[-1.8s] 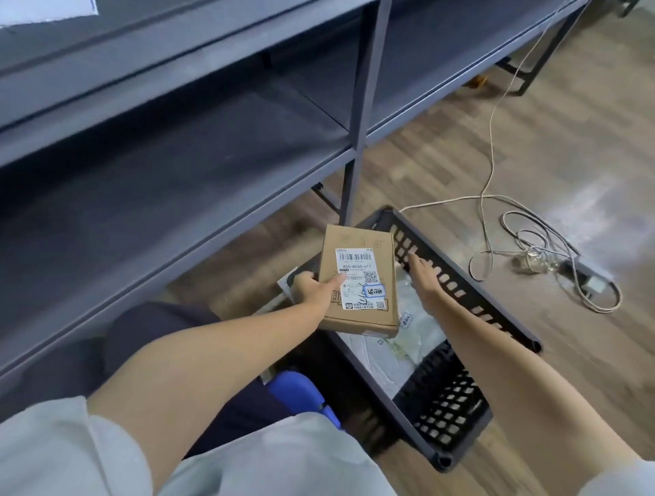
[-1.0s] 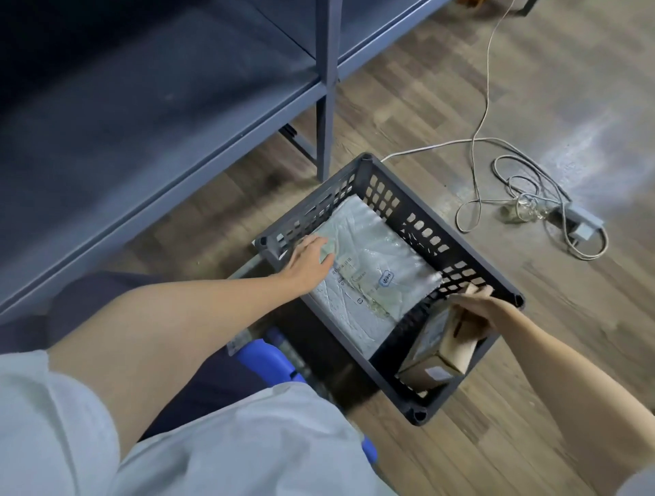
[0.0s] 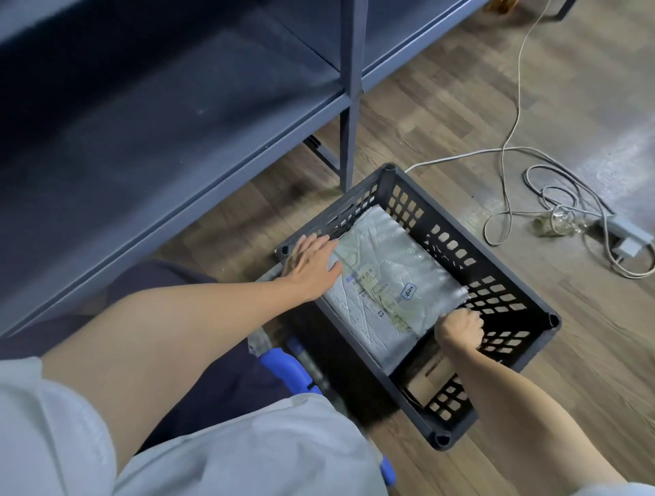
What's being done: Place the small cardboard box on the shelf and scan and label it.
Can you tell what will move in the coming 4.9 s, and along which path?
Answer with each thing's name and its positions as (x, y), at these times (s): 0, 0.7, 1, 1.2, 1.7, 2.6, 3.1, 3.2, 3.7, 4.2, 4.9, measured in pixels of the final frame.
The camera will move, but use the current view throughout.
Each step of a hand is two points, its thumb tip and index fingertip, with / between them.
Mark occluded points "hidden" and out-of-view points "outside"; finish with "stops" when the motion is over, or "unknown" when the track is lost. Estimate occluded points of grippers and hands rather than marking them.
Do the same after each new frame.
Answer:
left hand: (338, 257)/(334, 234) (110, 245)/(96, 219) outside outside outside outside outside outside outside outside outside
right hand: (450, 317)/(468, 319) (160, 208)/(174, 176) (13, 263)/(28, 219) outside outside outside outside outside outside outside outside

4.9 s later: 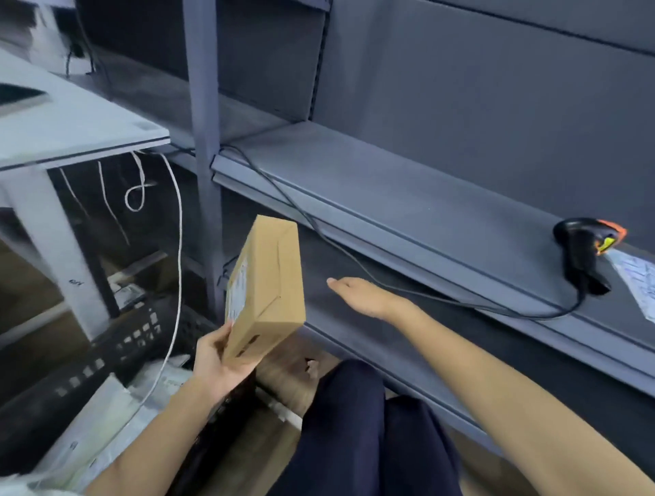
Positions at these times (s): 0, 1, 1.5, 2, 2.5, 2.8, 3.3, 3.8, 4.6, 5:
small brown cardboard box: (264, 289) (487, 84) (584, 130) (587, 175) (596, 165) (613, 152) (611, 149) (590, 149) (585, 148) (591, 145)
black and orange barcode scanner: (585, 251) (585, 251) (585, 251) (585, 251) (585, 251) (599, 235) (599, 241) outside outside outside
left hand: (240, 332)/(254, 317) (432, 121)/(383, 140) (491, 143)/(433, 115) (542, 143)/(560, 77) (531, 125)/(491, 96) (532, 119)/(490, 94) (524, 122)/(486, 95) (512, 124)/(481, 97) (506, 128)/(486, 104) (509, 123)/(482, 98)
right hand: (328, 276)/(332, 281) (505, 180)/(505, 175) (611, 196)/(635, 162) (572, 158)/(593, 147) (576, 174)/(572, 165) (573, 232)/(618, 232) (576, 245)/(606, 249) (616, 187)/(608, 194) (554, 206)/(552, 212) (614, 201)/(606, 214)

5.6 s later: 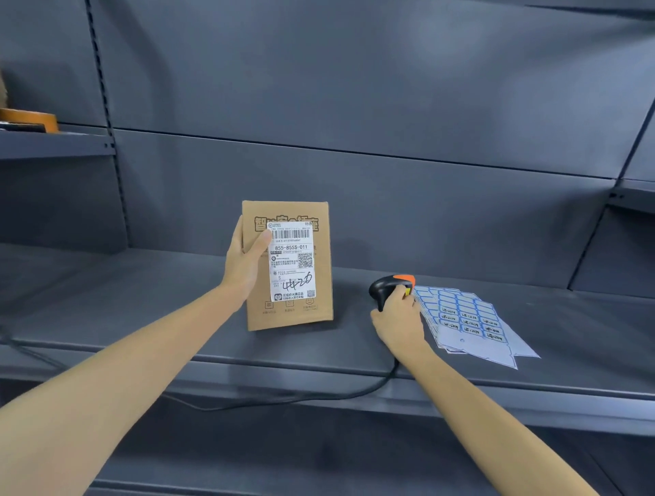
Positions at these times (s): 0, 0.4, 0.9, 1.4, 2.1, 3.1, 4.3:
small brown cardboard box: (288, 265) (310, 295) (320, 317) (316, 332) stops
black and orange barcode scanner: (389, 296) (395, 302) (393, 312) stops
sheet of blue-bordered labels: (473, 326) (473, 326) (476, 324) (460, 279) (323, 269) (322, 284) (280, 263)
small blue-bordered sticker: hidden hidden hidden (480, 284) (348, 277) (351, 277) (356, 258)
left hand: (271, 233)/(261, 219) (287, 251)/(278, 264) (297, 275)/(283, 292) (280, 264)/(278, 267) (328, 287)/(327, 271) (326, 283)/(329, 270) (280, 261)/(268, 238)
right hand: (380, 311)/(399, 295) (390, 297)/(406, 302) (471, 328)/(500, 334) (477, 274)/(479, 267) (350, 256)/(368, 242) (347, 280)/(339, 264) (362, 255)/(361, 253)

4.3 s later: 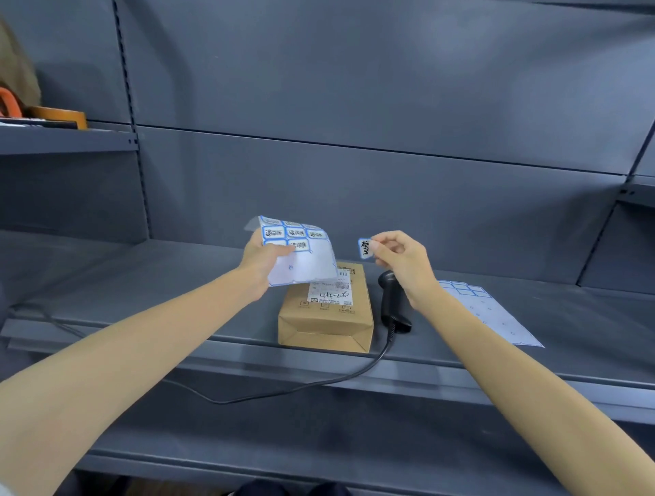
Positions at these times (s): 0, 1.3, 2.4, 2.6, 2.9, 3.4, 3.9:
small brown cardboard box: (327, 309) (327, 309) (329, 307) (329, 306) (330, 307) (329, 299) (420, 288)
sheet of blue-bordered labels: (295, 251) (272, 240) (464, 252) (483, 298) (480, 313) (476, 320) (476, 320)
small blue-bordered sticker: (365, 248) (343, 298) (342, 297) (344, 297) (343, 298) (339, 288) (428, 283)
left hand: (294, 250)/(283, 228) (270, 240)/(260, 219) (317, 265)/(292, 260) (313, 279)/(299, 287) (312, 283)/(296, 288) (303, 275)/(288, 284) (389, 259)/(366, 269)
right hand: (371, 245)/(370, 242) (388, 295)/(345, 297) (483, 252)/(477, 245) (502, 298)/(503, 301) (509, 312)/(511, 310) (456, 276)/(459, 270) (534, 298)/(543, 282)

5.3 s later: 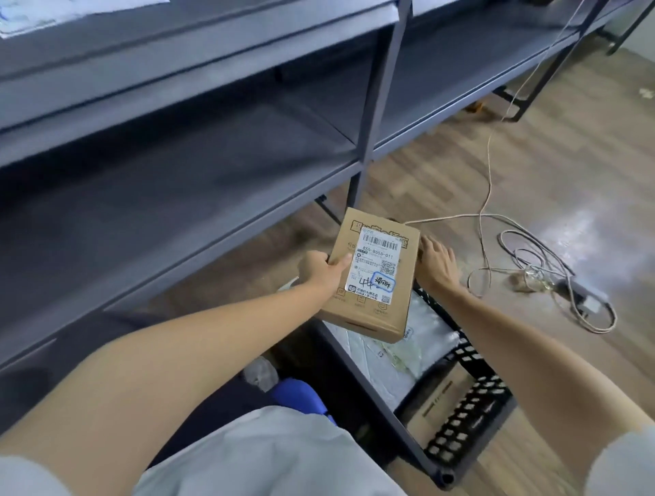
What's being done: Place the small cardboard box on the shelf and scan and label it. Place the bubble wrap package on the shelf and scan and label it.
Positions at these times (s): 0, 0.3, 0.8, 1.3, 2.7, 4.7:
small brown cardboard box: (370, 274) (372, 300) (410, 350) (469, 407) hidden hidden
small blue-bordered sticker: (383, 282) (385, 303) (416, 336) hidden hidden hidden
left hand: (348, 253)/(342, 270) (352, 279)/(341, 290) (372, 290)/(359, 283) (365, 288)/(363, 271) (166, 282)/(159, 261) outside
right hand: (413, 252)/(419, 238) (418, 272)/(418, 275) (426, 302)/(427, 310) (481, 356)/(494, 365) (250, 254)/(249, 245) outside

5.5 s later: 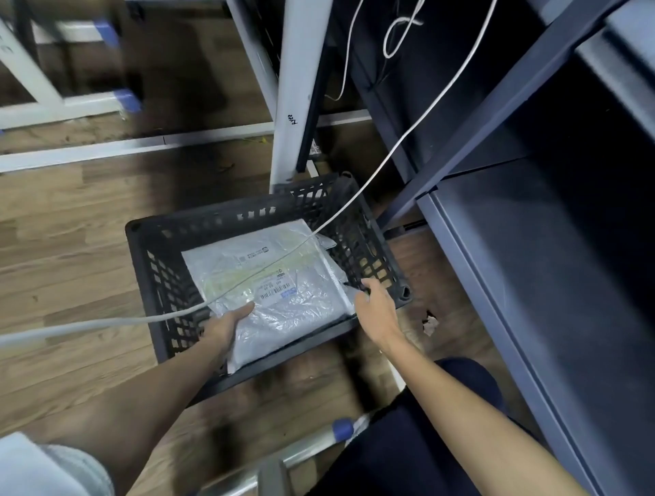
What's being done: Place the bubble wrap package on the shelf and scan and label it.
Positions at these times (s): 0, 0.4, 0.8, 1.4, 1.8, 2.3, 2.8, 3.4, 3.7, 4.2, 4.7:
white bubble wrap package with yellow tape: (268, 289) (279, 294) (354, 337) (610, 328) hidden hidden outside outside hidden hidden outside
left hand: (257, 303)/(231, 319) (263, 303)/(257, 311) (323, 347)/(333, 359) (537, 431)/(522, 363) outside unknown
right hand: (360, 292)/(363, 278) (408, 283)/(408, 271) (493, 272)/(484, 285) outside outside unknown

